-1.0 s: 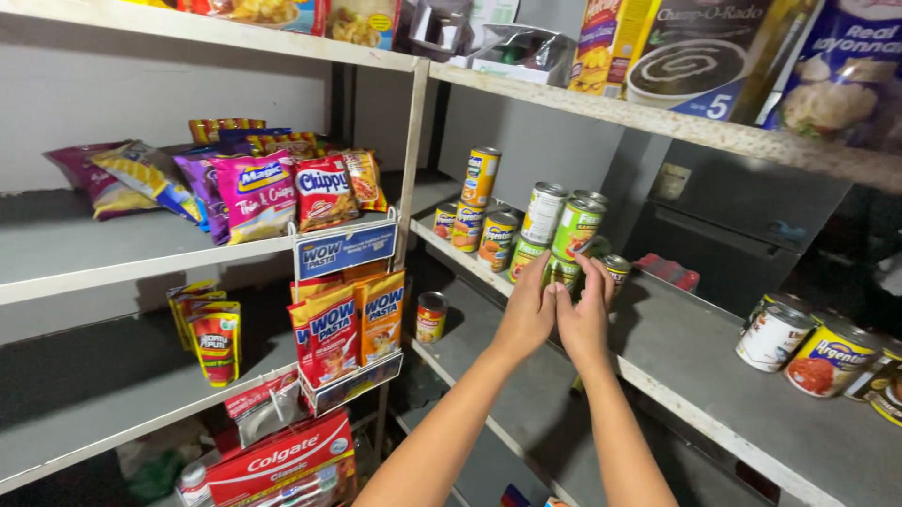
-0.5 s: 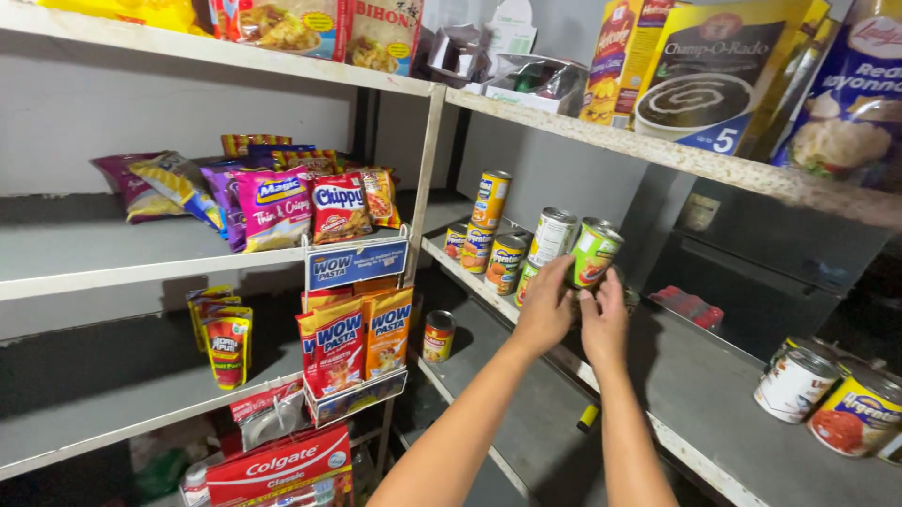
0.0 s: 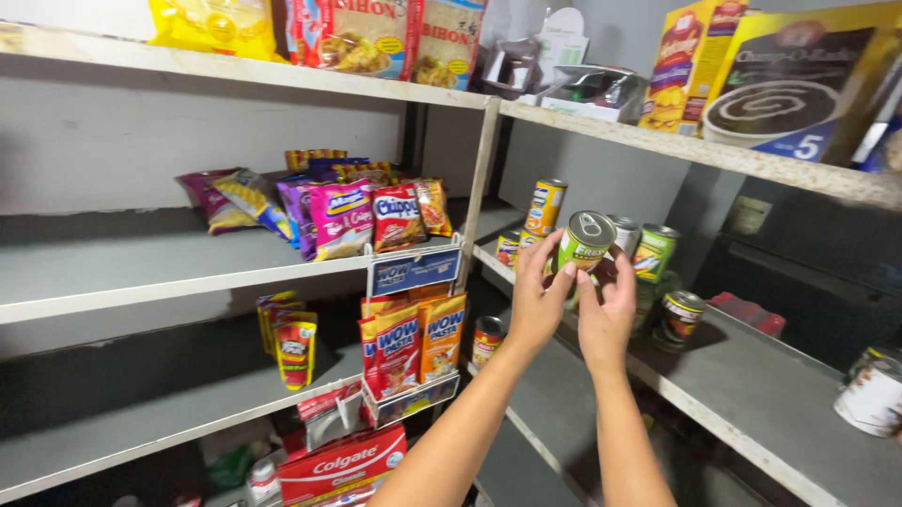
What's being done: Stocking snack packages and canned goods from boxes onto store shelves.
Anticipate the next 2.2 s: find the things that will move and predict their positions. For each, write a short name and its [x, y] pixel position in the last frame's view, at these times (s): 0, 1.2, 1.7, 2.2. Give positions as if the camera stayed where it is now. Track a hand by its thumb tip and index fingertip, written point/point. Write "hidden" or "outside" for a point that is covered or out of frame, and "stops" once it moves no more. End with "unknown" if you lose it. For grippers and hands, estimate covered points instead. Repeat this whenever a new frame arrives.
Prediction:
green sardine can: [584, 245] outside outside outside
left hand: [569, 266]/[557, 232] outside outside outside
right hand: [577, 274]/[606, 244] outside outside outside

